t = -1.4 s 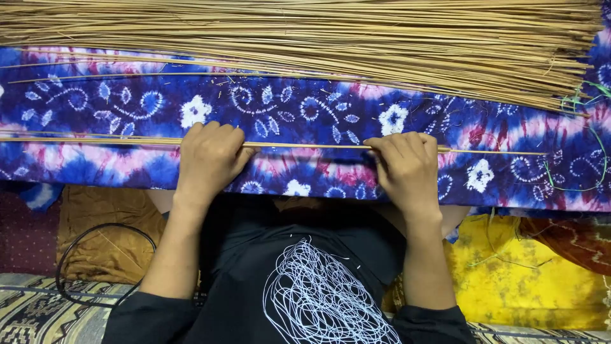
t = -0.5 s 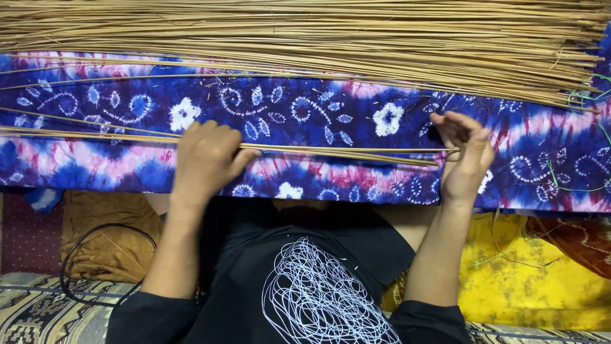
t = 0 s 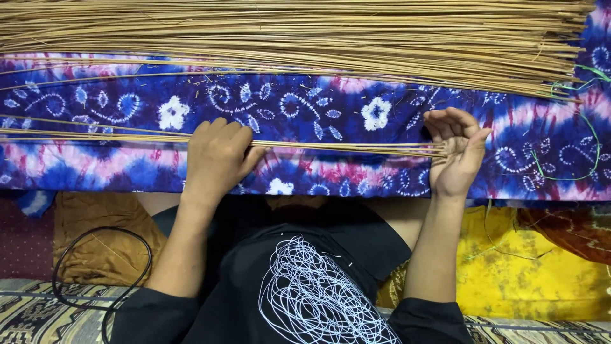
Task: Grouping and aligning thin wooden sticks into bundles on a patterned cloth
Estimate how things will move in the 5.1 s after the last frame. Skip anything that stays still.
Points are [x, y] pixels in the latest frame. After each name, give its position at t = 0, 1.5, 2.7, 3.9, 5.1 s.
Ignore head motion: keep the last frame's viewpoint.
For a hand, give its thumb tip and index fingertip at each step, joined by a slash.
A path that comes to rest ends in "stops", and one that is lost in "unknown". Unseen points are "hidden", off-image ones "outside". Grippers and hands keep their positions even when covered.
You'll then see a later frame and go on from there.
small bundle of thin wooden sticks: [227, 141] [215, 119] [225, 123] [276, 138] [279, 141]
left hand: [269, 142]/[243, 146] [278, 123]/[260, 125] [263, 125]/[246, 126] [242, 136]/[216, 145] [179, 109]/[197, 129]
right hand: [493, 132]/[450, 108] [450, 126]/[436, 118] [394, 136]/[408, 139] [389, 143]/[398, 140] [361, 142]/[366, 144]

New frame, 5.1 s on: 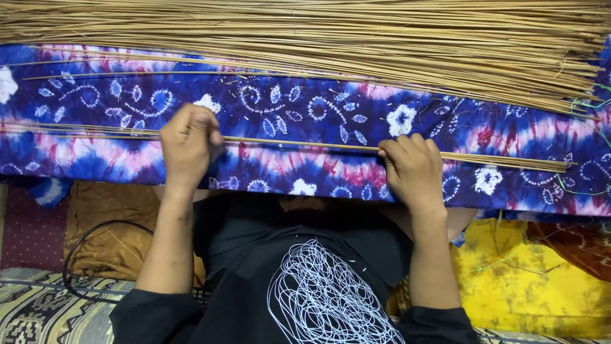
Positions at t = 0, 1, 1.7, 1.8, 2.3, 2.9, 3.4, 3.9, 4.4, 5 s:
small bundle of thin wooden sticks: [296, 143] [301, 144] [301, 142] [300, 143] [274, 136] [259, 143] [261, 142] [242, 146] stops
left hand: [202, 107]/[217, 127] [205, 70]/[210, 66] [222, 116]/[223, 84] [265, 143]/[266, 119] [227, 132]/[213, 140] [257, 140]/[249, 142] [263, 142]/[262, 135] [319, 70]/[311, 67] [307, 54]/[302, 51] [309, 47]/[297, 53]
right hand: [377, 148]/[382, 150] [388, 148]/[386, 147] [386, 147]/[385, 145] [381, 146]/[385, 149] [375, 148]/[382, 148] [415, 154]/[416, 148] [417, 155]/[416, 146] [376, 81]/[376, 77] [376, 65]/[377, 58] [384, 55]/[386, 55]

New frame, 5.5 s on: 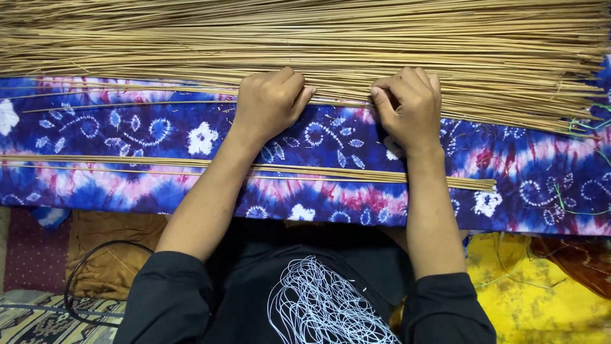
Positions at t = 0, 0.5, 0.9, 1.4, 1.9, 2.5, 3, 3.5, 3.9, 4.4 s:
single thin wooden stick: [291, 99] [283, 126] [232, 137] [210, 133] [202, 129] [202, 124] [217, 141] [239, 136] [257, 132] [263, 126]
left hand: [312, 85]/[293, 93] [270, 122]/[258, 134] [265, 133]/[255, 146] [293, 130]/[286, 132] [286, 122]/[280, 121] [284, 124]/[278, 124] [300, 141]/[295, 140] [290, 135]/[284, 133] [286, 129]/[284, 134] [290, 124]/[286, 125]
right hand: [371, 85]/[375, 88] [378, 125]/[381, 128] [370, 140]/[373, 140] [354, 132]/[351, 128] [370, 122]/[374, 112] [359, 130]/[362, 130] [349, 141]/[354, 142] [363, 142]/[370, 142] [356, 138]/[370, 136] [355, 130]/[367, 133]

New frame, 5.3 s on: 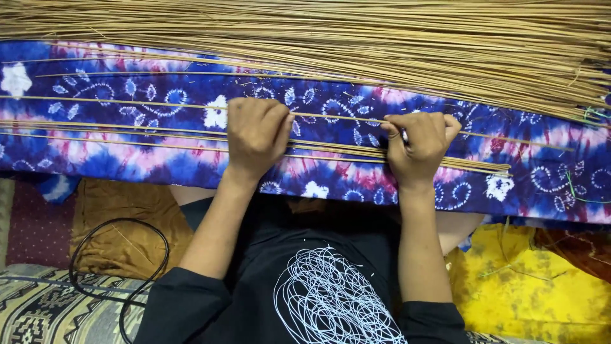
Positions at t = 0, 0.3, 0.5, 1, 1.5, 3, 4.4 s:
small bundle of thin wooden sticks: [256, 141] [256, 141] [256, 141] [256, 141] [256, 141] [269, 142] [262, 141]
single thin wooden stick: [296, 114] [307, 118] [318, 123] [327, 137] [327, 145] hidden hidden
left hand: [294, 112]/[288, 111] [304, 112]/[298, 113] [288, 116]/[282, 116] [287, 129]/[282, 132] [298, 138]/[295, 140] [296, 148]/[292, 136] [254, 136]/[238, 144]
right hand: [378, 120]/[384, 121] [374, 121]/[379, 122] [392, 133]/[396, 127] [374, 136]/[378, 136] [354, 144]/[356, 145] [402, 166]/[405, 149] [480, 148]/[466, 144]

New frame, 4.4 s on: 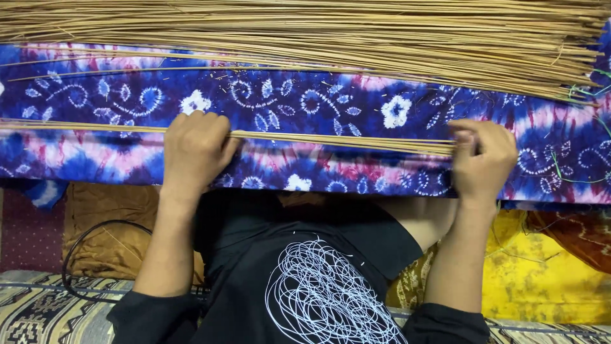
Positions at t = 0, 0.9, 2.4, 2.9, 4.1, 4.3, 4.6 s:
small bundle of thin wooden sticks: [239, 135] [240, 140] [229, 125] stops
single thin wooden stick: hidden hidden hidden [282, 97] [263, 114] [283, 123] [302, 132]
left hand: [236, 131]/[219, 140] [276, 143]/[272, 139] [289, 37]/[285, 35] [299, 90]/[286, 103] [259, 120]/[257, 125] [274, 127]/[270, 131] [292, 130]/[289, 137]
right hand: [463, 132]/[451, 129] [404, 155]/[403, 148] [369, 51]/[375, 50] [359, 101]/[361, 102] [391, 122]/[387, 120] [370, 128]/[367, 128] [340, 131]/[337, 133]

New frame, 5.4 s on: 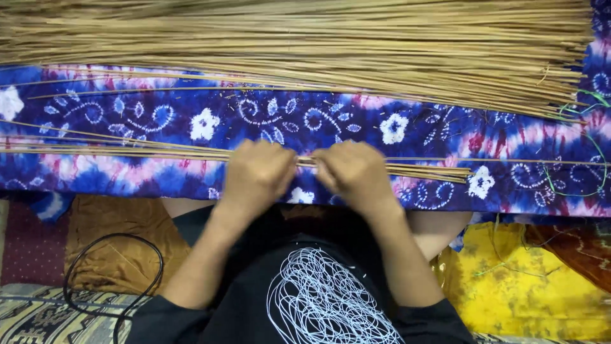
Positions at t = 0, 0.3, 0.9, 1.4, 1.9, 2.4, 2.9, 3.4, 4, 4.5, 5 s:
small bundle of thin wooden sticks: [235, 157] [235, 157] [235, 157] [235, 157] [235, 157] [246, 154] [244, 155] [247, 155] [245, 156] [244, 159] [243, 161]
single thin wooden stick: [315, 157] [290, 150] [268, 136] [241, 140] [239, 146] [240, 147] [241, 147] [242, 148] hidden hidden hidden
left hand: [295, 156]/[288, 162] [282, 146]/[275, 151] [254, 137]/[249, 141] [285, 139]/[279, 140] [294, 145]/[286, 145] [292, 152]/[276, 153] [276, 151]/[265, 153] [272, 147]/[268, 147] [274, 167]/[269, 151] [269, 162]/[266, 156] [315, 90]/[306, 89]
right hand: [319, 156]/[321, 158] [335, 153]/[335, 150] [375, 146]/[370, 144] [381, 149]/[382, 146] [356, 154]/[356, 151] [342, 159]/[345, 157] [368, 157]/[369, 153] [393, 161]/[392, 157] [472, 170]/[466, 154] [437, 180]/[439, 171] [377, 102]/[375, 96]

